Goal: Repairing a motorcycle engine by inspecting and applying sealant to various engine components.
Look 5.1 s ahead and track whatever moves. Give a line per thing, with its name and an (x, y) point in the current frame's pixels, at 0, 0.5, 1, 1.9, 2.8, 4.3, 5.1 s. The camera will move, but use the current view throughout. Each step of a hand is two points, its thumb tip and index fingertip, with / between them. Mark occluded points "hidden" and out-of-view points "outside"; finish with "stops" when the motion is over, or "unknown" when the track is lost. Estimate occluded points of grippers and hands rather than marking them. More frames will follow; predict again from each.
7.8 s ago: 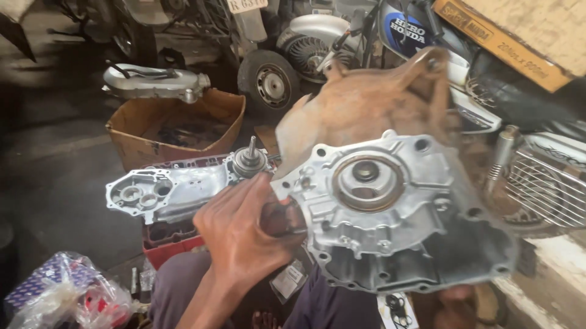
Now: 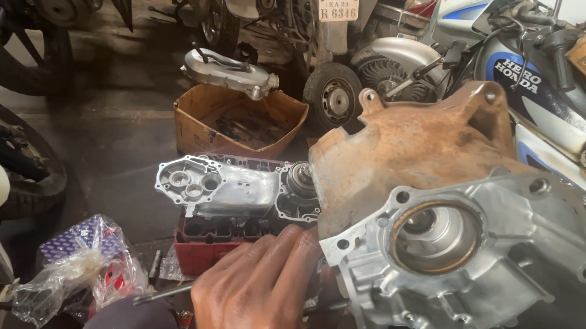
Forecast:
aluminium crankcase half with rusty-brown top and long studs: (440, 224) (460, 241) (379, 219) (328, 314) outside outside outside
left hand: (329, 265)/(307, 235) (318, 270)/(298, 237) (266, 249)/(270, 225) (222, 320)/(249, 288) outside/(248, 297) outside/(260, 303) outside/(259, 301)

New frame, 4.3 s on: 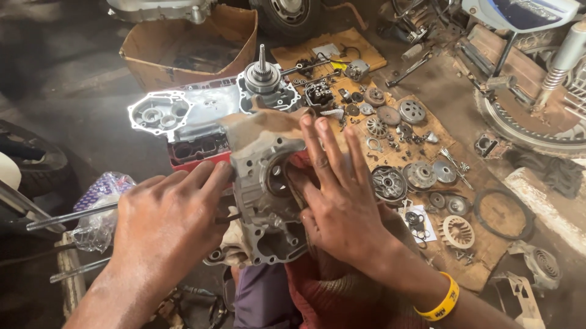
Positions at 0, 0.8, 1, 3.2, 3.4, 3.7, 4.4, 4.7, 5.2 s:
aluminium crankcase half with rusty-brown top and long studs: (277, 181) (280, 185) (279, 183) (401, 149) (406, 149) (414, 149) (386, 148) (310, 163) (301, 174)
red and brown knitted rag: (339, 283) (344, 287) (345, 284) (284, 258) stops
left hand: (206, 210)/(225, 169) (208, 213)/(225, 169) (209, 215)/(224, 165) (279, 154)/(272, 127) (274, 152)/(269, 128) (273, 157)/(280, 129) (282, 189)/(285, 145) (257, 210)/(255, 185) (268, 210)/(261, 200)
right hand: (303, 204)/(291, 175) (306, 205)/(288, 192) (323, 207)/(319, 195) unknown

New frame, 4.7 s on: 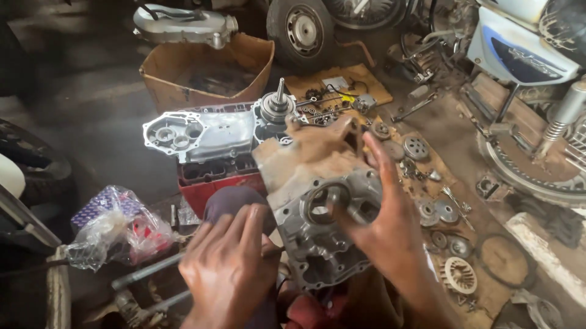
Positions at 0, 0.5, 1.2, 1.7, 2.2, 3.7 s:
aluminium crankcase half with rusty-brown top and long studs: (320, 201) (308, 208) (294, 219) (285, 217) (285, 218) (307, 240)
left hand: (261, 243)/(263, 219) (271, 242)/(265, 231) (286, 282)/(256, 257) (282, 281)/(256, 269) (279, 286)/(251, 267) (279, 300)/(250, 266)
right hand: (329, 208)/(377, 134) (329, 219)/(340, 212) (309, 233)/(306, 222) (310, 236)/(303, 223) (308, 235)/(302, 223) (437, 229)/(403, 199)

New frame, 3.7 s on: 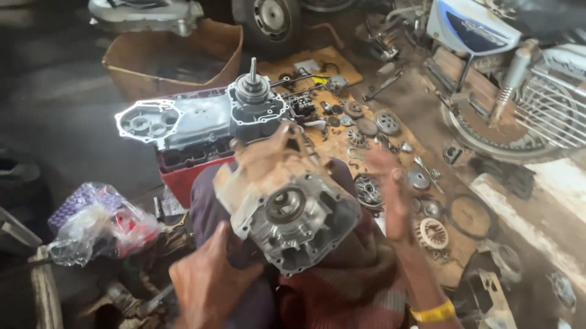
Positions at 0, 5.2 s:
aluminium crankcase half with rusty-brown top and long studs: (286, 203) (384, 97)
left hand: (264, 260)/(234, 232) (296, 145)/(295, 76)

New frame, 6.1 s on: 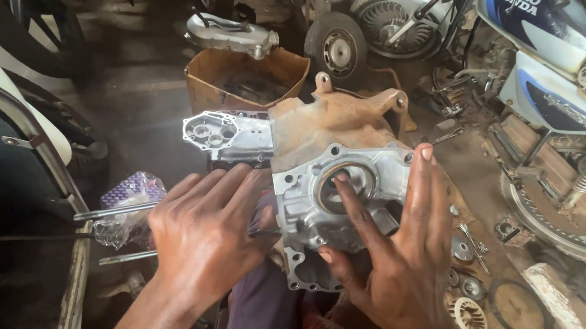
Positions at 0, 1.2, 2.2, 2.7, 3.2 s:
aluminium crankcase half with rusty-brown top and long studs: (343, 183) (337, 186) (348, 189) (405, 194) (480, 239)
left hand: (267, 215)/(262, 178) (262, 220)/(258, 182) (272, 225)/(258, 172) (317, 196)/(311, 165) (396, 215)/(425, 188)
right hand: (326, 245)/(342, 180) (310, 255)/(332, 183) (487, 229)/(475, 185) (507, 277)/(519, 195) (477, 306)/(488, 246)

